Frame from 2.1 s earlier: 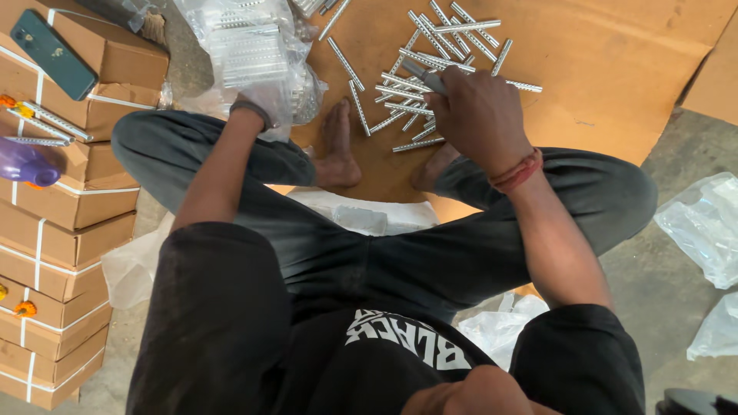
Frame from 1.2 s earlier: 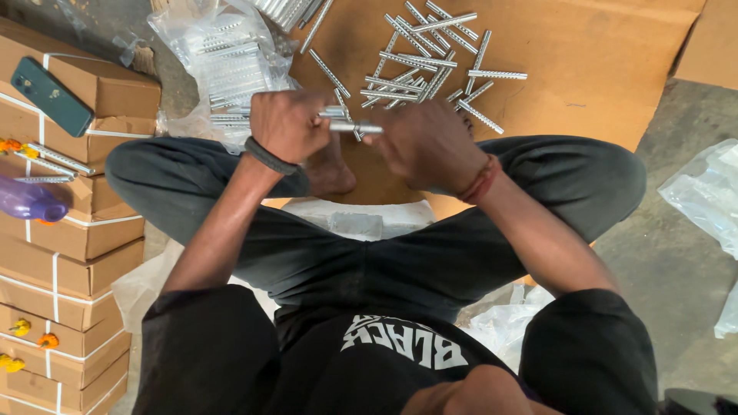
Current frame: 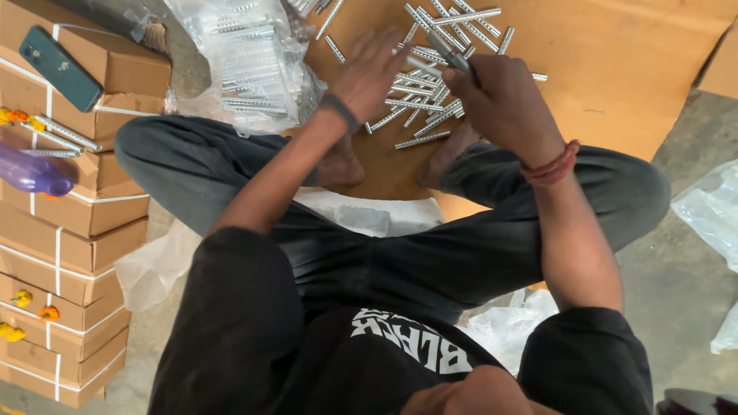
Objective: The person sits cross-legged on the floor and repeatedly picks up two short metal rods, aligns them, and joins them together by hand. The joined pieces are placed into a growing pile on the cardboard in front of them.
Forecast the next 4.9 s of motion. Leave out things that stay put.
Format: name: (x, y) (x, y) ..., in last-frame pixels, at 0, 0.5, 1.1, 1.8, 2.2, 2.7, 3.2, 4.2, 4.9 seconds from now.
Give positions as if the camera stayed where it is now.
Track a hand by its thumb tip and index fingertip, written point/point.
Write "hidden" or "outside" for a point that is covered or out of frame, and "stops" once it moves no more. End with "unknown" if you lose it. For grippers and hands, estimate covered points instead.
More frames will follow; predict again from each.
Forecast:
grey metal plug gauge tool: (452, 58) (421, 79) (410, 76) (378, 124) (395, 86) (449, 48) (400, 43) (376, 83) (379, 96)
clear plastic bag of rods: (256, 71) (256, 74) (257, 69) (262, 77) (262, 77) (262, 77) (228, 44) (219, 74) (219, 74)
perforated silver metal rod: hidden hidden hidden (330, 112) (334, 32) (416, 51) hidden hidden hidden
perforated silver metal rod: hidden hidden hidden hidden hidden hidden hidden (232, 64) (294, 66)
left hand: (376, 81)/(397, 53) (271, 106)/(269, 104) (258, 101)/(253, 97) (351, 117)/(350, 111) (352, 62)/(350, 55) (397, 78)/(408, 58) (241, 85)/(240, 80) (249, 77)/(239, 63) (299, 31)/(306, 38)
right hand: (447, 73)/(473, 94) (415, 95)/(441, 102) (407, 94)/(430, 98) (383, 147)/(392, 140) (397, 136)/(406, 121) (439, 62)/(459, 74) (395, 71)/(424, 65) (367, 98)/(390, 97) (366, 108)/(390, 109)

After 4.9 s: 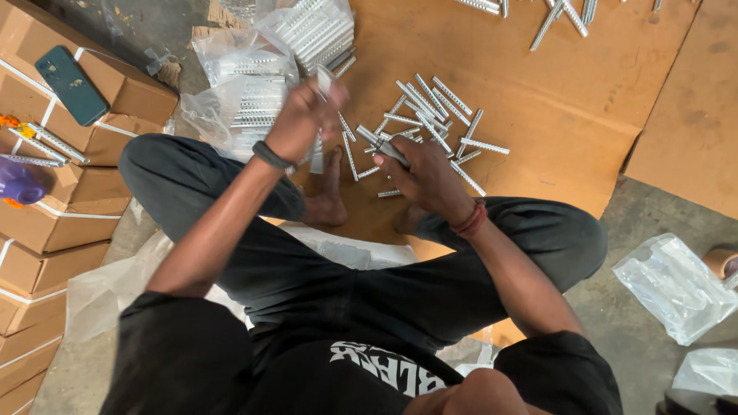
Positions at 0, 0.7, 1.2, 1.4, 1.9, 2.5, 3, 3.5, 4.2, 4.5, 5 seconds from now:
grey metal plug gauge tool: (390, 151) (379, 147) (404, 149) (421, 126) (408, 130) (406, 135) (367, 167) (375, 162) (393, 150) (420, 135) (417, 130)
perforated silver metal rod: (321, 118) (308, 108) (334, 95) (391, 113) hidden hidden hidden hidden hidden hidden hidden
perforated silver metal rod: hidden hidden hidden hidden hidden hidden (293, 143) (305, 112) (357, 108) (370, 112) hidden
left hand: (331, 92)/(335, 98) (265, 76)/(287, 82) (314, 68)/(333, 78) (376, 80)/(374, 89) (267, 117)/(261, 110) (266, 130)/(241, 98) (318, 141)/(311, 140) (282, 69)/(299, 81) (329, 64)/(347, 87) (352, 71)/(358, 88) (251, 127)/(247, 124)
right hand: (378, 159)/(397, 163) (385, 159)/(398, 159) (404, 162)/(419, 164) (419, 143)/(434, 148) (407, 144)/(424, 148) (403, 148)/(421, 150) (361, 179)/(374, 176) (367, 173)/(385, 176) (388, 162)/(405, 167) (416, 154)/(433, 159) (413, 146)/(433, 153)

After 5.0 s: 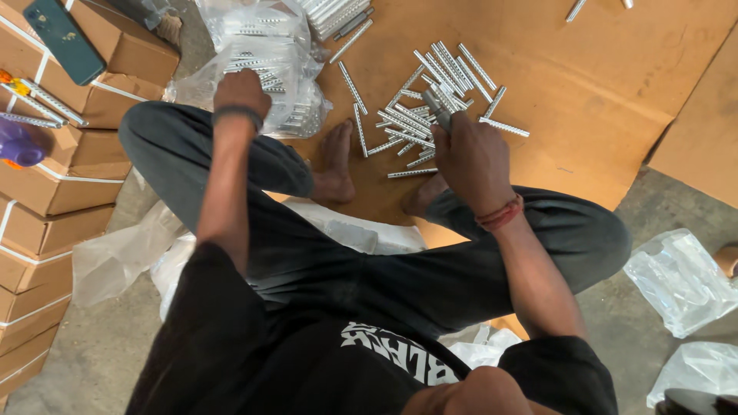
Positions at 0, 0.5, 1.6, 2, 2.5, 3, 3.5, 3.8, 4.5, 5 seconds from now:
grey metal plug gauge tool: (439, 112) (420, 121) (412, 147) (433, 114) (412, 120) (407, 132) (373, 161) (378, 154) (421, 120) (402, 129)
clear plastic bag of rods: (261, 90) (260, 88) (251, 88) (251, 88) (260, 84) (264, 84) (244, 89) (244, 89) (244, 89) (258, 84)
perforated silver metal rod: hidden (235, 61) (349, 64) hidden hidden hidden hidden hidden hidden hidden
perforated silver metal rod: hidden hidden hidden hidden hidden hidden (286, 106) (322, 124) hidden hidden
left hand: (257, 94)/(254, 91) (257, 85)/(239, 66) (345, 41)/(350, 52) (311, 80)/(308, 59) (283, 78)/(279, 63) (278, 93)/(272, 85) (266, 76)/(275, 72) (306, 67)/(318, 66) (356, 78)/(353, 70) (270, 80)/(267, 53)
right hand: (434, 129)/(454, 137) (416, 136)/(433, 139) (398, 155)/(415, 161) (425, 127)/(444, 141) (406, 131)/(426, 137) (401, 144)/(420, 150) (369, 175)/(385, 175) (369, 164)/(378, 171) (412, 133)/(432, 145) (394, 144)/(415, 149)

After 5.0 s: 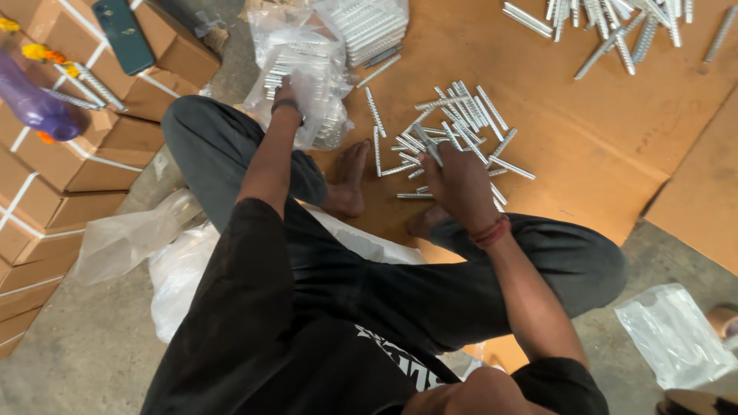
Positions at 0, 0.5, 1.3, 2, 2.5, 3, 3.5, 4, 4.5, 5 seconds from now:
grey metal plug gauge tool: (430, 146) (425, 154) (407, 170) (429, 161) (465, 159) (483, 140) (461, 142) (411, 168) (440, 151) (478, 140)
perforated silver metal rod: hidden hidden (347, 104) (390, 130) (419, 122) hidden hidden hidden hidden hidden
perforated silver metal rod: hidden hidden hidden hidden hidden hidden hidden (353, 109) (413, 111) hidden
left hand: (306, 94)/(307, 71) (289, 88)/(279, 77) (322, 77)/(342, 94) (404, 134)/(395, 127) (428, 145)/(427, 137) (294, 99)/(292, 98) (289, 87)/(280, 84) (342, 88)/(352, 92) (402, 93)/(407, 97) (322, 117)/(322, 98)
right hand: (421, 158)/(439, 166) (416, 164)/(430, 170) (399, 178)/(416, 190) (420, 172)/(438, 177) (464, 175)/(470, 176) (479, 155)/(499, 165) (457, 156)/(475, 159) (402, 176)/(415, 182) (439, 181)/(449, 181) (473, 155)/(490, 165)

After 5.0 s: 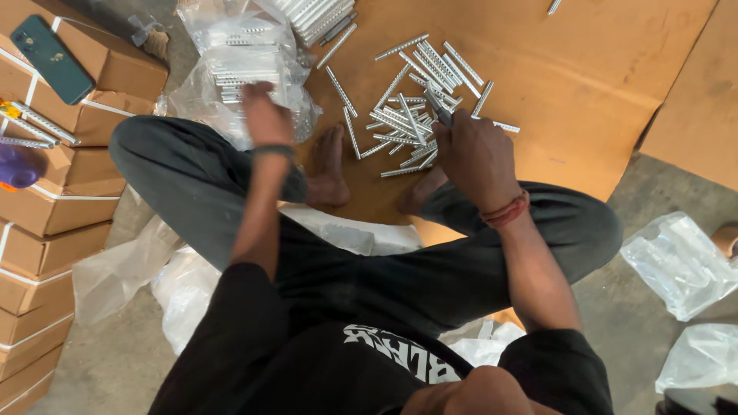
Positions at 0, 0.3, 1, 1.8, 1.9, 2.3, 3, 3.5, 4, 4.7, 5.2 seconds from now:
grey metal plug gauge tool: (441, 111) (424, 113) (370, 159) (389, 150) (406, 122) (413, 109) (396, 120) (380, 139) (394, 152) (455, 99) (421, 104)
perforated silver metal rod: hidden hidden (266, 106) (331, 73) (373, 64) hidden hidden hidden hidden hidden hidden
perforated silver metal rod: hidden hidden hidden hidden hidden hidden hidden (306, 122) (325, 140) (378, 91) hidden
left hand: (279, 111)/(274, 91) (252, 76)/(253, 67) (264, 97)/(262, 90) (310, 52)/(312, 50) (371, 66)/(373, 59) (239, 80)/(225, 60) (255, 98)/(245, 91) (313, 142)/(319, 136) (334, 153)/(328, 135) (355, 104)/(364, 90) (270, 104)/(265, 99)
right hand: (438, 129)/(458, 135) (424, 129)/(445, 136) (368, 175)/(388, 179) (382, 157)/(394, 171) (397, 134)/(410, 153) (406, 124)/(421, 146) (389, 134)/(409, 144) (376, 154)/(396, 161) (392, 166)/(407, 159) (441, 102)/(459, 107) (411, 117)/(430, 113)

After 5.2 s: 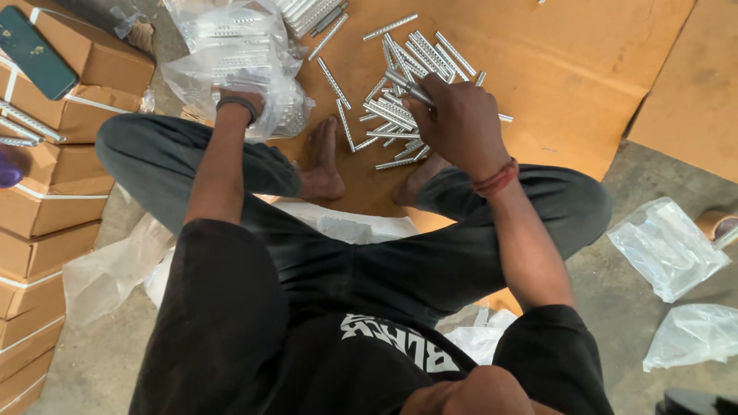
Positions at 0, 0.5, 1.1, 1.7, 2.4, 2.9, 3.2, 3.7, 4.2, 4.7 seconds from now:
grey metal plug gauge tool: (415, 90) (376, 132) (375, 137) (371, 148) (388, 117) (387, 124) (367, 145) (362, 145) (376, 133) (409, 110)
clear plastic bag of rods: (240, 81) (227, 88) (227, 88) (227, 88) (238, 81) (245, 77) (247, 81) (237, 46) (252, 72) (252, 72)
perforated silver metal rod: hidden (246, 92) (299, 89) (299, 74) hidden hidden hidden hidden hidden hidden
perforated silver metal rod: hidden hidden hidden hidden hidden (235, 66) (243, 103) (265, 81) (332, 80) (379, 84)
left hand: (260, 97)/(255, 92) (230, 72)/(236, 61) (287, 69)/(294, 60) (279, 45)/(290, 47) (260, 86)/(255, 79) (238, 78)/(223, 75) (221, 74)/(237, 75) (216, 54)/(241, 57) (308, 51)/(323, 58) (358, 57)/(362, 65)
right hand: (406, 103)/(424, 99) (373, 146)/(390, 143) (371, 152)/(384, 150) (376, 166)/(379, 156) (383, 128)/(400, 132) (383, 134)/(399, 138) (365, 160)/(372, 157) (360, 160)/(375, 162) (366, 144)/(380, 151) (403, 122)/(419, 131)

